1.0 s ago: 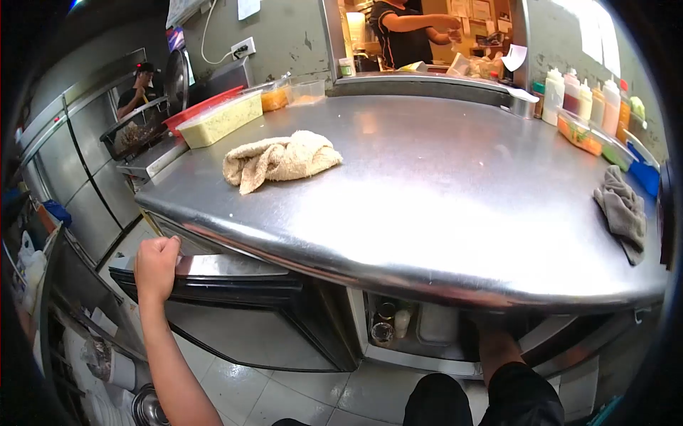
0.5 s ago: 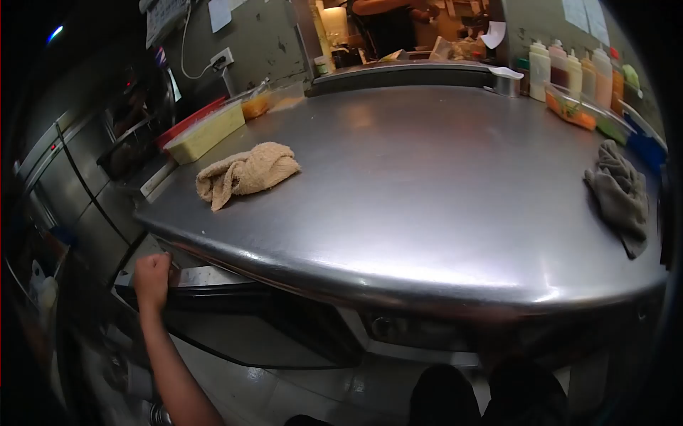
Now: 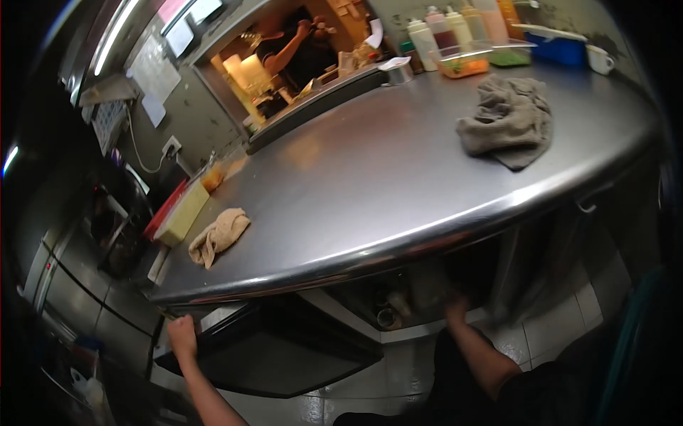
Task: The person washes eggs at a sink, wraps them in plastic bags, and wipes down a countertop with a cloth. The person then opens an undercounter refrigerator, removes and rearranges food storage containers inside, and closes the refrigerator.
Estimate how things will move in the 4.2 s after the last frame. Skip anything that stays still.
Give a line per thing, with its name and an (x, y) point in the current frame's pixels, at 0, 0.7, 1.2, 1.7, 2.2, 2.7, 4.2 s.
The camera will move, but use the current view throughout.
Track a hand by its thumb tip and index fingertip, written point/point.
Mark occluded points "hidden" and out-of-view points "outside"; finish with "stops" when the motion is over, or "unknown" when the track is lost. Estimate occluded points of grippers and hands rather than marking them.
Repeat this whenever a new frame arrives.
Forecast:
left hand: (188, 316)/(188, 327) (195, 318)/(194, 318) (190, 325)/(192, 328) (184, 329)/(190, 332) (186, 330)/(188, 331) (131, 390)/(124, 380) (232, 402)/(211, 377)
right hand: (439, 297)/(440, 296) (338, 369)/(339, 361) outside (386, 342)/(385, 336) (410, 366)/(409, 363) (507, 414)/(468, 407) (491, 328)/(489, 263)

